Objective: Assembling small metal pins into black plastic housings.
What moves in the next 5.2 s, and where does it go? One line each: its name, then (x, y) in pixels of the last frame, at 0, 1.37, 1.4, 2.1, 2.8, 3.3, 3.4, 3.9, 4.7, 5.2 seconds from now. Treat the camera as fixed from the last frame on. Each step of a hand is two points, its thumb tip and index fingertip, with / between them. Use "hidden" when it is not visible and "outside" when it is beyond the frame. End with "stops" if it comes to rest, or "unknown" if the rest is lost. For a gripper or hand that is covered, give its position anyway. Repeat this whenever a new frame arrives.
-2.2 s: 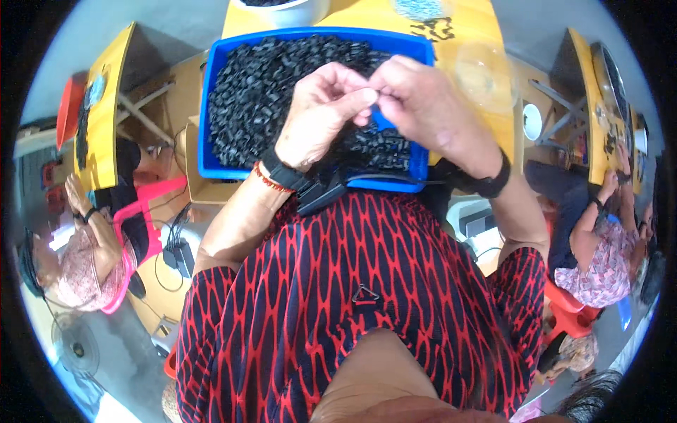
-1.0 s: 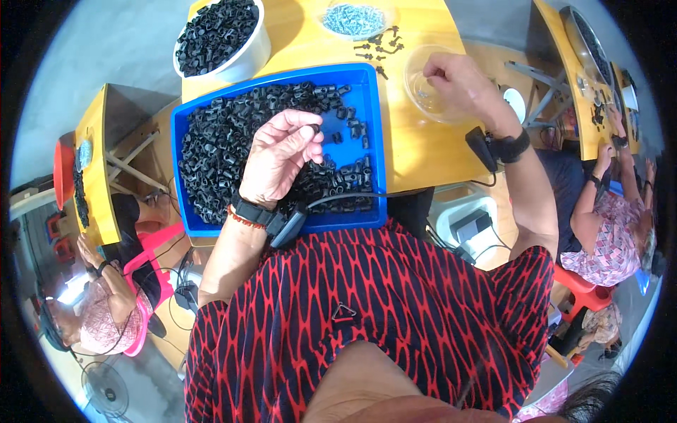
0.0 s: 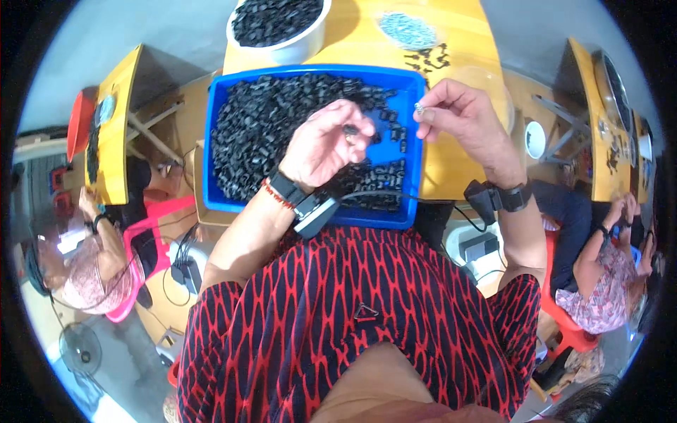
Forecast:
black plastic housing: (350, 130) hidden hidden (347, 122) (352, 114) (362, 115) (364, 114) (368, 121) stops
small metal pin: (419, 108) hidden hidden (401, 105) (408, 102) (383, 108) (372, 111) hidden hidden hidden
left hand: (345, 108)/(356, 118) (356, 112)/(362, 116) (356, 113)/(361, 117) (358, 133)/(372, 116) (359, 120)/(365, 106) (364, 119)/(363, 112) (363, 119)/(363, 110) (365, 123)/(368, 114) stops
right hand: (425, 110)/(424, 110) (441, 103)/(440, 92) (425, 106)/(423, 94) (405, 108)/(396, 96) (416, 104)/(406, 91) (394, 111)/(390, 104) (384, 116)/(382, 109) (382, 119)/(379, 115) (377, 116)/(367, 111) (379, 120)/(377, 115)

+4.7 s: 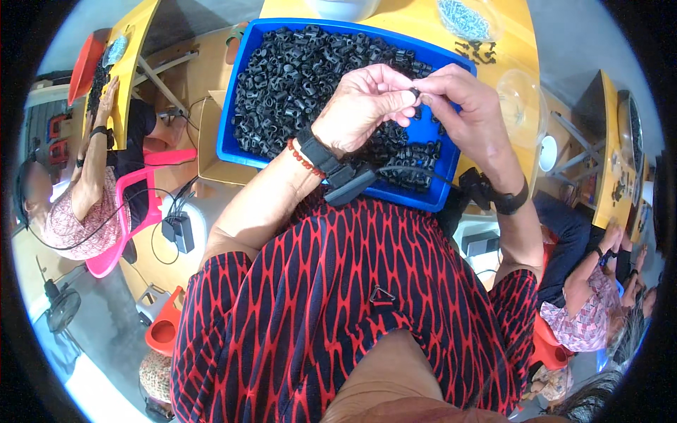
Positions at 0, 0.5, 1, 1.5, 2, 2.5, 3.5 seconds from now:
black plastic housing: (414, 93) (417, 96) (418, 97) (420, 94) (418, 95) (390, 55) (380, 59)
left hand: (410, 94)/(413, 88) (411, 98)/(414, 92) (410, 97)/(414, 97) (409, 91)/(416, 87) (404, 90)/(415, 88) (380, 59)/(391, 47) (369, 58)/(381, 49)
right hand: (429, 94)/(422, 86) (430, 98)/(429, 92) (434, 96)/(432, 92) (437, 96)/(435, 88) (436, 101)/(430, 91) (427, 100)/(424, 89) (418, 133)/(416, 126)

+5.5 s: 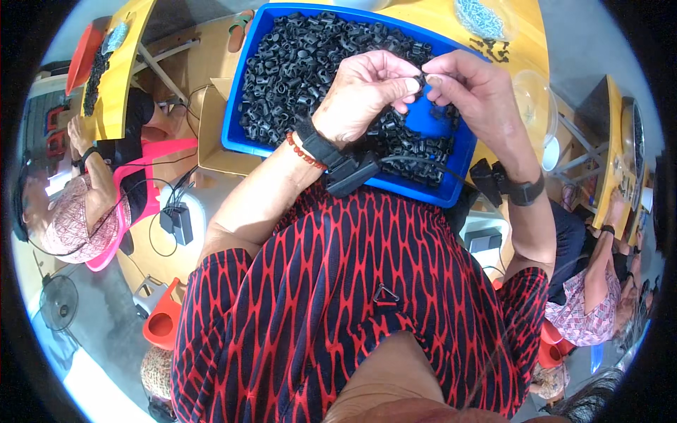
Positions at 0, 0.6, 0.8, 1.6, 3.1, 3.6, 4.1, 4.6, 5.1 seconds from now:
black plastic housing: (419, 81) (421, 83) (419, 84) (419, 78) hidden (171, 110) hidden hidden hidden
left hand: (414, 84)/(416, 75) (417, 86)/(417, 78) (415, 86)/(417, 80) (410, 77)/(414, 75) (359, 50)/(357, 38) (168, 117)/(178, 108) (210, 117)/(214, 117) (178, 110)/(182, 106) (253, 147)/(255, 133)
right hand: (435, 79)/(429, 73) (435, 79)/(426, 75) (434, 83)/(426, 78) (411, 103)/(428, 79) (469, 74)/(461, 66) (453, 94)/(442, 86) (446, 90)/(446, 86) (443, 100)/(446, 88) (431, 120)/(429, 107)

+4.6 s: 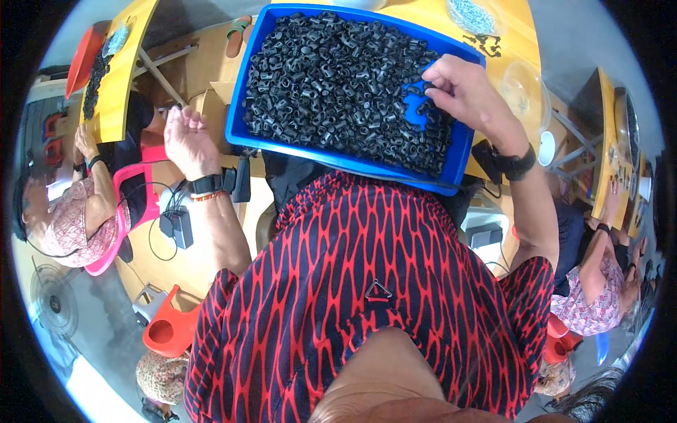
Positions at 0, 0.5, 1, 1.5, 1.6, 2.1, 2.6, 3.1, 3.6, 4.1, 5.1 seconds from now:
black plastic housing: hidden (413, 102) (420, 81) (428, 80) (421, 78) (420, 75) (417, 68) (414, 62) stops
small metal pin: hidden hidden hidden hidden hidden hidden (498, 64) (458, 43) (453, 40) (446, 49) (428, 58)
left hand: (175, 112)/(179, 108) (248, 142)/(250, 130) (387, 68)/(395, 64) (421, 66)/(430, 72) (415, 66)/(423, 72) (409, 63)/(422, 67) (403, 62)/(418, 61) (401, 58)/(418, 56) stops
right hand: (434, 93)/(435, 81) (422, 110)/(419, 98) (431, 105)/(434, 83) (510, 86)/(508, 80) (518, 82)/(516, 75) (517, 89)/(516, 84) (500, 72)/(503, 64) (463, 50)/(468, 37) (460, 49)/(457, 22) (452, 56)/(452, 43) (443, 60)/(438, 38)

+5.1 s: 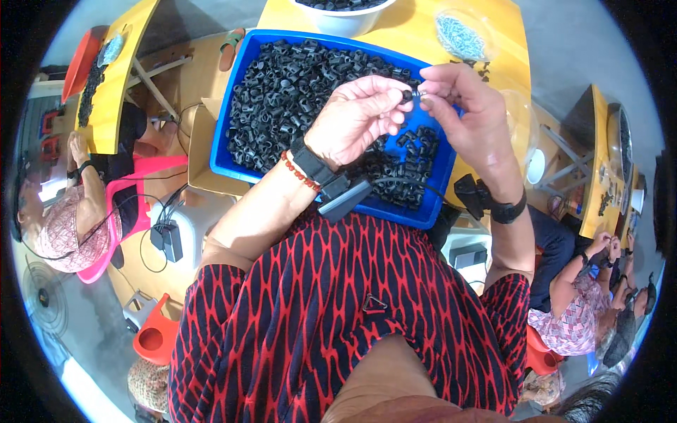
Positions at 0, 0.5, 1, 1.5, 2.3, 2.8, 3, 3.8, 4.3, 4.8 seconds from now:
black plastic housing: (406, 96) (406, 98) (405, 99) (407, 102) (375, 70) (378, 71) (378, 72) (392, 84) (404, 93) (370, 68)
small metal pin: (416, 94) (416, 96) (427, 92) (429, 100) (430, 112) hidden hidden hidden (414, 83) hidden
left hand: (392, 91)/(406, 89) (392, 92)/(405, 90) (393, 93)/(405, 96) (393, 96)/(406, 98) (357, 67)/(379, 61) (361, 68)/(376, 65) (360, 68)/(378, 66) (377, 78)/(395, 73) (391, 89)/(407, 86) (355, 67)/(372, 61)
right hand: (430, 97)/(427, 75) (430, 99)/(426, 78) (432, 97)/(424, 86) (422, 95)/(418, 90) (471, 81)/(469, 72) (419, 113)/(423, 111) (413, 115)/(418, 113) (412, 117)/(411, 115) (424, 89)/(424, 82) (437, 84)/(435, 79)

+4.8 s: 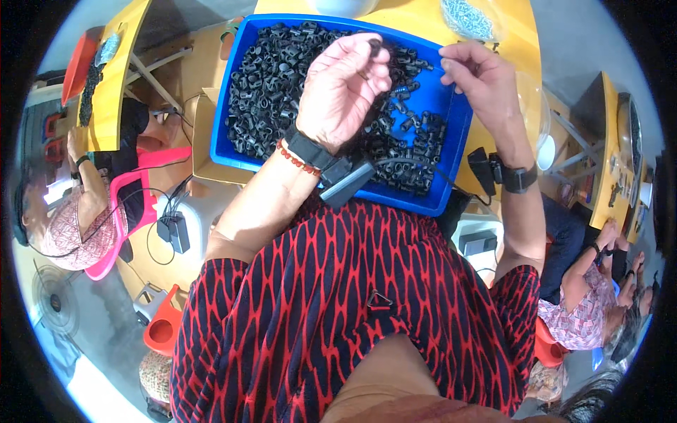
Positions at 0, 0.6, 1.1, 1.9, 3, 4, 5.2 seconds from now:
black plastic housing: (374, 47) (372, 45) (378, 47) (413, 77) (416, 76) (368, 45) (404, 76)
small metal pin: hidden hidden (405, 91) (423, 76) (423, 74) hidden hidden
left hand: (358, 45)/(376, 39) (355, 45)/(372, 37) (363, 46)/(381, 39) (399, 73)/(413, 69) (402, 72)/(415, 68) (358, 48)/(367, 39) (397, 75)/(408, 71)
right hand: (447, 64)/(444, 58) (410, 91)/(411, 87) (416, 94)/(417, 89) (433, 77)/(431, 65) (433, 78)/(428, 68) (431, 100)/(427, 92) (422, 75)/(417, 62)

